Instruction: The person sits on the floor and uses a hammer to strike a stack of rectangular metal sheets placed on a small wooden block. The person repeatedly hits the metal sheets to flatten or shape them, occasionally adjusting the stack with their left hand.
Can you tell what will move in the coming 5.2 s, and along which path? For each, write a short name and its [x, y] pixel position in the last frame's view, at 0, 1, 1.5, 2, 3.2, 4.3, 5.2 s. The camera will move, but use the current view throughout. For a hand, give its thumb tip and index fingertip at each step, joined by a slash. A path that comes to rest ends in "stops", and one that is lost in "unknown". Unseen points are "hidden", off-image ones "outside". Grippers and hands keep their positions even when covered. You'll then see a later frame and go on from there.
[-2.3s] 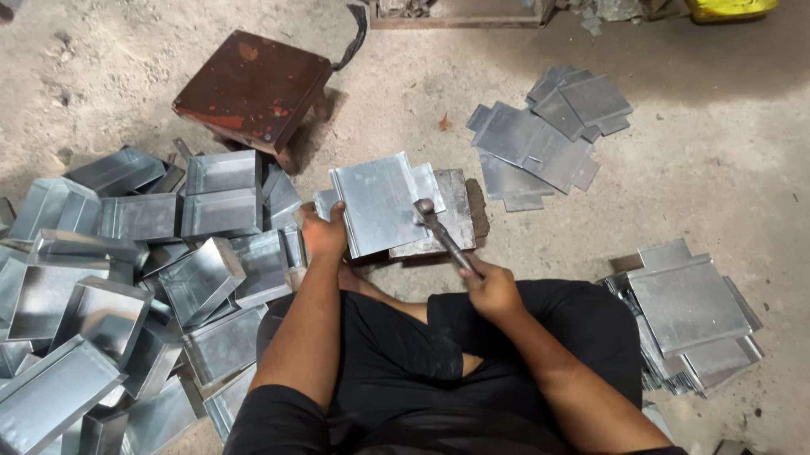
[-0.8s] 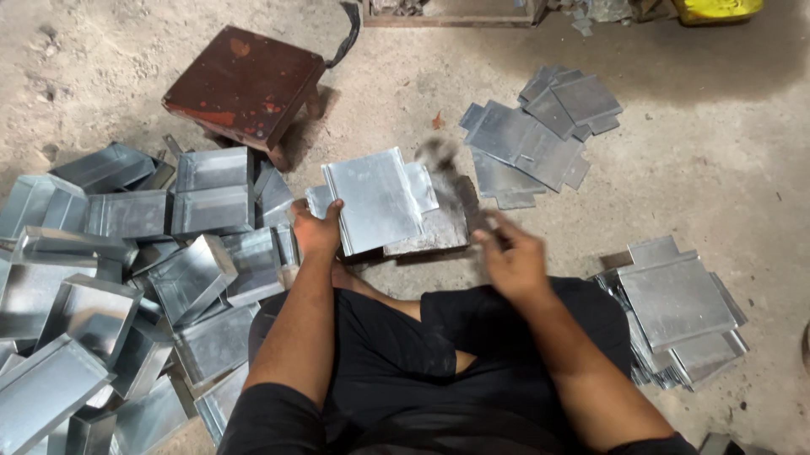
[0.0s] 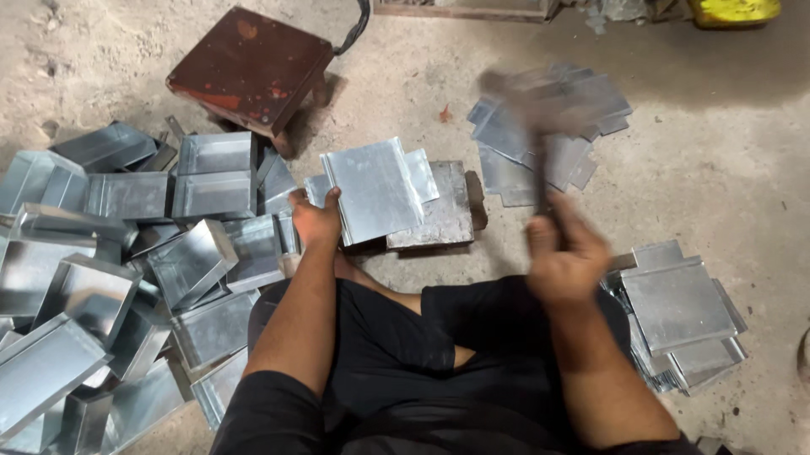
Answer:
ball-peen hammer: [540, 149] [442, 247] [446, 246] [553, 207] [457, 225] [472, 194] [468, 183]
left hand: [337, 194]/[303, 198] [336, 195]/[301, 198] [331, 195]/[300, 195] [328, 195]/[312, 183] stops
right hand: [532, 227]/[540, 204] [462, 272]/[466, 251] [460, 283]/[465, 266] [524, 233]/[550, 212] [459, 237]/[464, 209] [471, 224]/[483, 200] [467, 217]/[478, 196]

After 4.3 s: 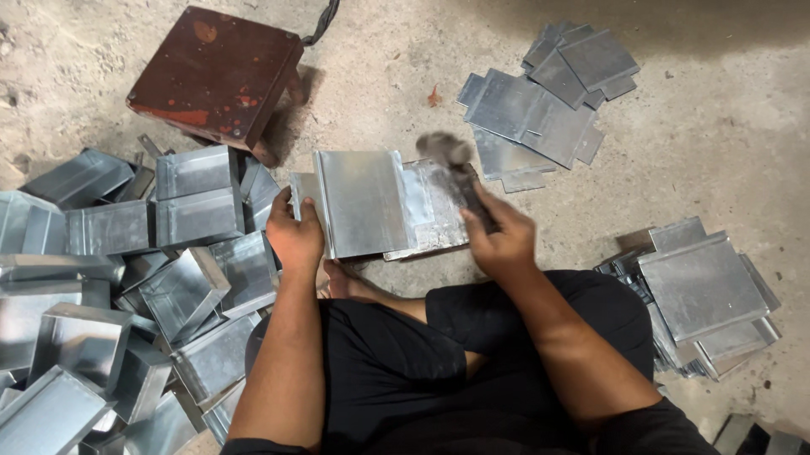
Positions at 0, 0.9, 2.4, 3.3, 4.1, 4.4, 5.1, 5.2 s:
ball-peen hammer: [466, 186] [461, 172] [452, 186] [416, 191] [427, 190] [435, 169] [504, 164] [504, 162]
notched metal sheet with side tabs: [363, 203] [365, 201] [365, 204] [364, 212] [369, 224] [370, 222] [382, 204] [381, 190]
left hand: [307, 200]/[291, 189] [307, 199]/[293, 189] [307, 200]/[293, 192] [324, 217]/[299, 223] [323, 223]/[310, 225] [324, 222]/[315, 223] [308, 224]/[319, 204] [308, 222]/[320, 200]
right hand: [469, 219]/[479, 191] [464, 210]/[473, 186] [454, 207]/[461, 185] [422, 207]/[426, 183] [433, 208]/[435, 187] [436, 192]/[442, 173] [493, 171]/[502, 164] [493, 172]/[502, 165]

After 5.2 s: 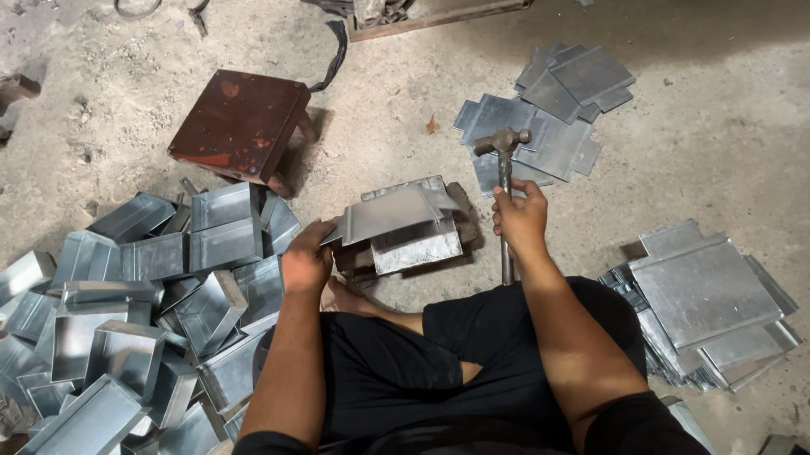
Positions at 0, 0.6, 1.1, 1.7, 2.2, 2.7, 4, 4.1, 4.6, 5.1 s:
ball-peen hammer: [505, 181] [487, 197] [489, 179] [481, 145] [452, 191] [464, 186] [461, 201] [468, 154] [456, 209] [467, 209]
notched metal sheet with side tabs: [390, 212] [397, 222] [400, 245] [406, 237] [404, 236] stops
left hand: [324, 244]/[334, 223] [355, 236]/[338, 239] [371, 245]/[335, 252] [380, 243]/[356, 262] [376, 238]/[351, 256] [376, 237]/[359, 263] [372, 233]/[352, 258] [373, 232]/[355, 260] [376, 233]/[349, 250] [376, 235]/[353, 256]
right hand: [494, 190]/[505, 184] [479, 204]/[489, 194] [491, 206]/[501, 183] [484, 187]/[497, 156] [459, 212]/[466, 190] [475, 216]/[475, 204] [467, 225]/[472, 202] [478, 202]/[487, 173] [463, 227]/[470, 200] [471, 236]/[474, 219]

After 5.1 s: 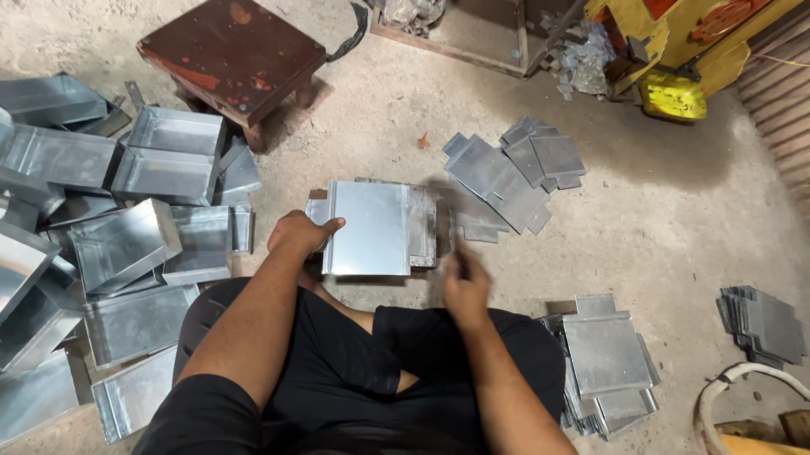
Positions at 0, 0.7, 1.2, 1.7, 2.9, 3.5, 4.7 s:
ball-peen hammer: [453, 229] [434, 235] [476, 236] [540, 244] [572, 236] [568, 220] [564, 226]
notched metal sheet with side tabs: [368, 229] [364, 224] [363, 231] [358, 229] [359, 224] [360, 221] [354, 218]
left hand: [346, 224]/[308, 237] [338, 216]/[297, 225] [337, 222]/[298, 230] [331, 220]/[292, 227] [328, 214]/[297, 221] [330, 216]/[299, 221] [324, 212]/[292, 218]
right hand: [448, 254]/[456, 239] [439, 256]/[448, 237] [465, 259]/[480, 244] [498, 259]/[523, 250] [516, 254]/[529, 247] [519, 251]/[538, 237] [513, 249]/[536, 235]

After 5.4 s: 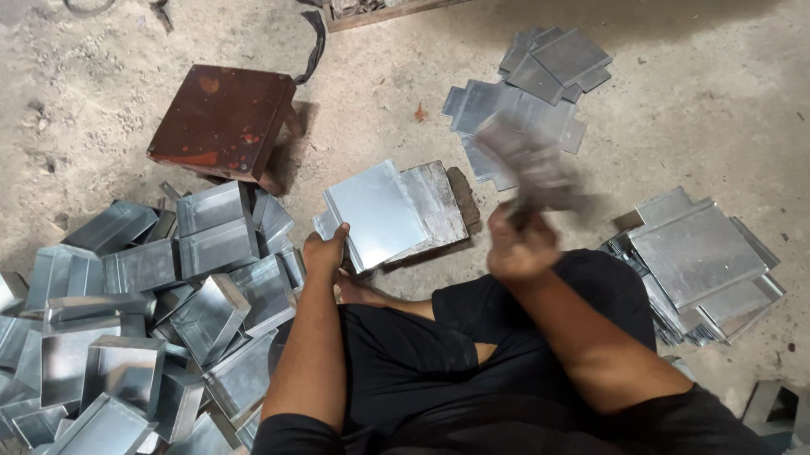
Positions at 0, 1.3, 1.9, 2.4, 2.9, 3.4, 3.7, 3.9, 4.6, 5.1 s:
ball-peen hammer: [526, 200] [474, 210] [481, 212] [569, 176] [477, 151] [446, 182] [445, 225] [436, 225] [468, 224] [492, 222]
notched metal sheet with side tabs: [376, 216] [376, 214] [370, 213] [369, 215] [367, 216] [361, 210] [361, 213] [367, 214] [343, 217] [391, 202]
left hand: [346, 225]/[325, 240] [351, 229]/[326, 242] [347, 229]/[322, 245] [344, 229]/[316, 243] [340, 231]/[318, 246] [337, 230]/[312, 243] [337, 231]/[315, 245] [337, 230]/[314, 244] [304, 226]/[295, 224] [418, 189]/[407, 167]
right hand: [491, 219]/[497, 202] [469, 233]/[473, 211] [471, 234]/[477, 212] [534, 223]/[524, 202] [491, 210]/[500, 178] [466, 226]/[470, 199] [456, 251]/[456, 224] [457, 256]/[462, 232] [465, 255]/[472, 255] [476, 231]/[484, 237]

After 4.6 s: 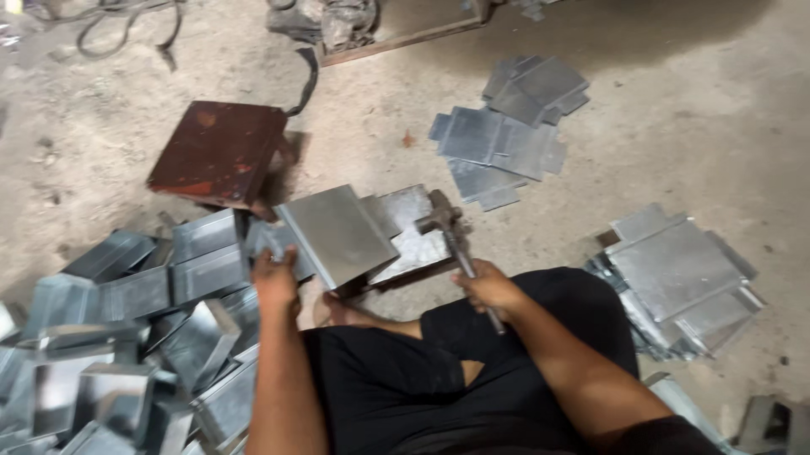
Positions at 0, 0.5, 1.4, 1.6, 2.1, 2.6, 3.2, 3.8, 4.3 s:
ball-peen hammer: [457, 246] [481, 246] [458, 220] [452, 222] [479, 202] [416, 221] [665, 177] [481, 112] [431, 196]
notched metal sheet with side tabs: [335, 236] [381, 223] [386, 246] [391, 246] [409, 254] [409, 251] [386, 249] stops
left hand: [297, 244]/[289, 243] [408, 212]/[398, 190] [352, 244]/[322, 243] [360, 246]/[329, 240] [379, 243]/[353, 249] [381, 239]/[353, 245] [354, 238]/[324, 241] [351, 237]/[321, 241] [348, 234]/[319, 240]
right hand: [454, 277]/[460, 277] [465, 254]/[473, 260] [460, 259]/[463, 258] [463, 257]/[470, 252] [458, 231]/[470, 214] [430, 247]/[433, 227] [556, 202]/[585, 175] [476, 191]/[485, 163] [450, 230]/[459, 209]

